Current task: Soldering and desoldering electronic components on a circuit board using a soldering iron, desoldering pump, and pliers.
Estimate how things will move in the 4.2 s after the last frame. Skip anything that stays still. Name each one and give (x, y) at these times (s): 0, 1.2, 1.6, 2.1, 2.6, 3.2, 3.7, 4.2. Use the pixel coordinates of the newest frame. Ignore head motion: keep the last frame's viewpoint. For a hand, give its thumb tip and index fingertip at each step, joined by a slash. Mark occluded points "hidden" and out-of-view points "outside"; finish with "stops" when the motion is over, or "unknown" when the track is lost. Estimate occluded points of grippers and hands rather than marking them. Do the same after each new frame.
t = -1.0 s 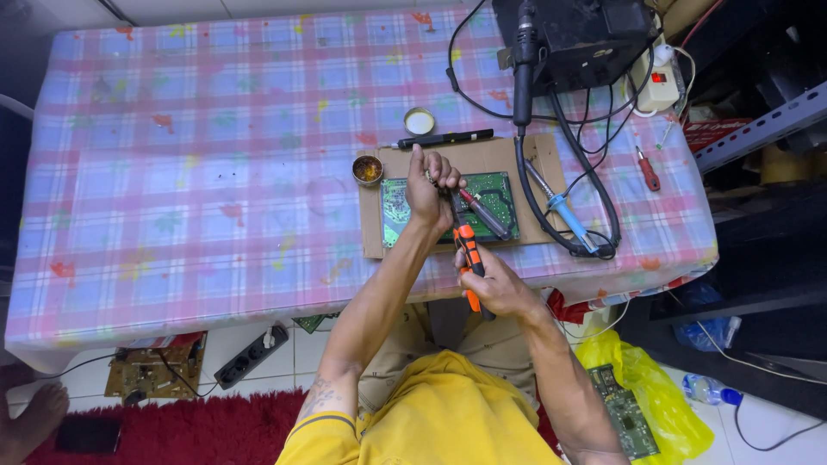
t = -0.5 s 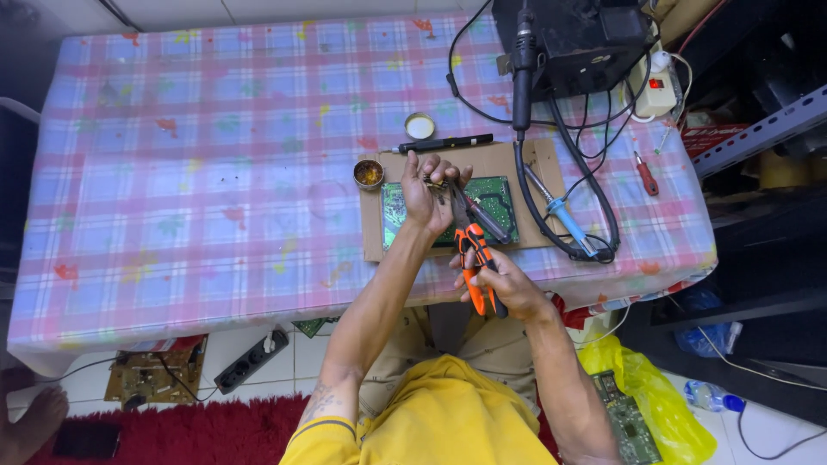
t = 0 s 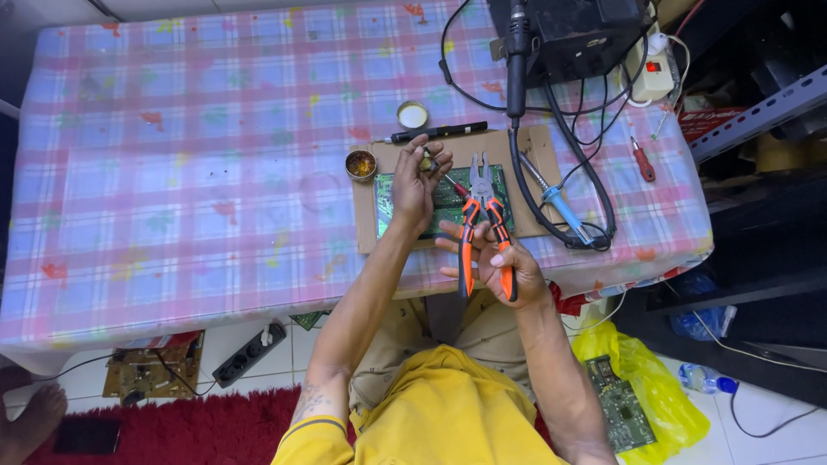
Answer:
orange-handled pliers: (483, 213) (436, 208) (444, 201) (464, 198) (443, 200) (446, 202) (449, 188) (468, 197)
blue-handled soldering iron: (554, 198) (564, 193) (603, 181) outside outside outside outside outside
left hand: (419, 152)/(424, 137) (441, 198)/(430, 175) (448, 189)/(439, 165) (466, 182)/(463, 163) (444, 185)/(441, 165) (448, 186)/(444, 166) (443, 166)/(435, 155) (443, 163)/(477, 171)
right hand: (494, 266)/(478, 239) (540, 214)/(553, 195) (604, 204)/(606, 193) outside outside (634, 12)/outside (439, 230)/(455, 197) (461, 249)/(467, 208)

